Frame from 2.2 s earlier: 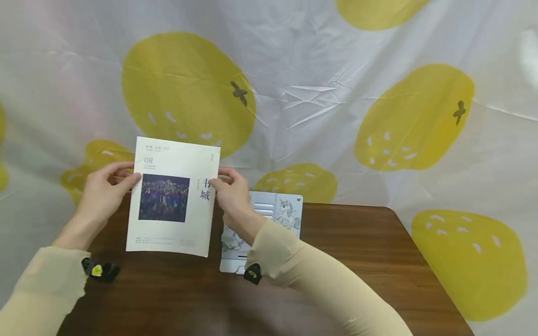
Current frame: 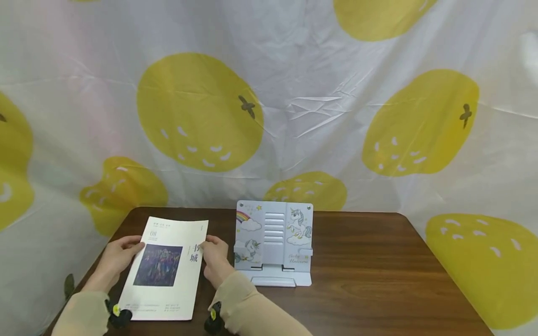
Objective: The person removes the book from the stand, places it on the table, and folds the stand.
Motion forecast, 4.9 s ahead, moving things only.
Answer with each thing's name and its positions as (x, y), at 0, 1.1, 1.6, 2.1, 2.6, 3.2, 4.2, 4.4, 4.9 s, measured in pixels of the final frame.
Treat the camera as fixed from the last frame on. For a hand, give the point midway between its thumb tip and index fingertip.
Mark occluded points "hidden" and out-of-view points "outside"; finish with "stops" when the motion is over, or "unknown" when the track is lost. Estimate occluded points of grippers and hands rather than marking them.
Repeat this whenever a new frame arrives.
white book with a dark cover picture: (166, 265) (165, 274) stops
left hand: (152, 237) (150, 247) (149, 250) (148, 254) (154, 249) (167, 238) (204, 228) (210, 225) (226, 220)
right hand: (208, 235) (208, 247) (206, 248) (207, 252) (200, 247) (199, 247) (233, 236) (246, 229) (278, 214)

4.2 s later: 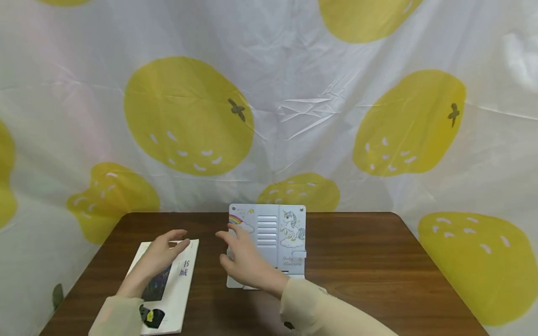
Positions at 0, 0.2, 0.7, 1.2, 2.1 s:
left hand: (197, 232) (202, 229) (219, 224) (231, 217) (236, 217)
right hand: (225, 240) (238, 233) (270, 217) (288, 214) (297, 207)

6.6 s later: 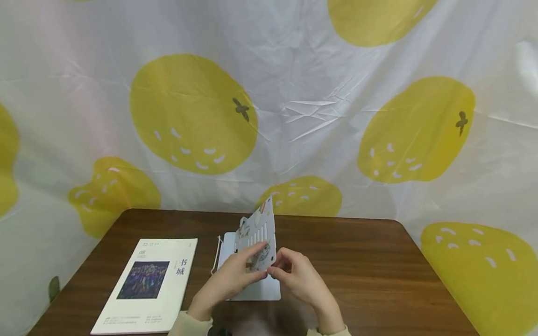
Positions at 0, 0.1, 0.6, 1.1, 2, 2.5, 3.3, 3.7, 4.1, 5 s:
light blue folding book stand with unicorns: (254, 249) (254, 249) (253, 248) (252, 248) (247, 250) (237, 251) (233, 251) (233, 250) (235, 250) (245, 250)
left hand: (271, 252) (271, 252) (268, 255) (266, 254) (250, 246) (233, 243) (230, 242) (229, 242) (232, 243) (250, 248)
right hand: (274, 264) (274, 264) (272, 264) (274, 258) (268, 260) (269, 259) (267, 265) (266, 268) (266, 261) (264, 229)

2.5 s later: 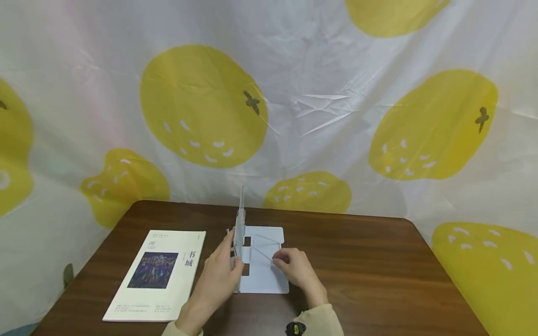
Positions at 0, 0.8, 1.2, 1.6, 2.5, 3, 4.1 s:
light blue folding book stand with unicorns: (245, 245) (241, 245) (241, 245) (243, 245) (254, 244) (259, 243) (267, 247)
left hand: (242, 237) (238, 236) (238, 236) (240, 237) (259, 243) (272, 249) (285, 264)
right hand: (277, 255) (275, 260) (274, 263) (274, 256) (272, 225) (278, 221) (301, 238)

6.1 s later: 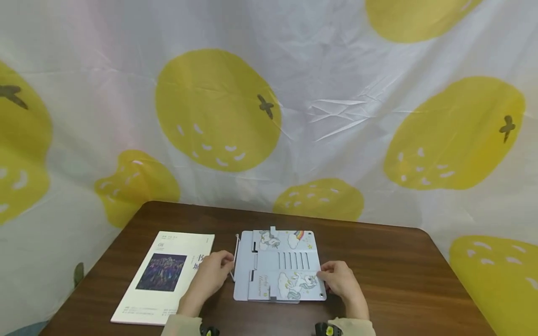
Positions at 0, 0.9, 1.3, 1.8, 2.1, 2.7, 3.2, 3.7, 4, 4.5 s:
left hand: (239, 255) (239, 254) (245, 254) (249, 255) (251, 256) (258, 264) (252, 270) (253, 270) (253, 271) (252, 264)

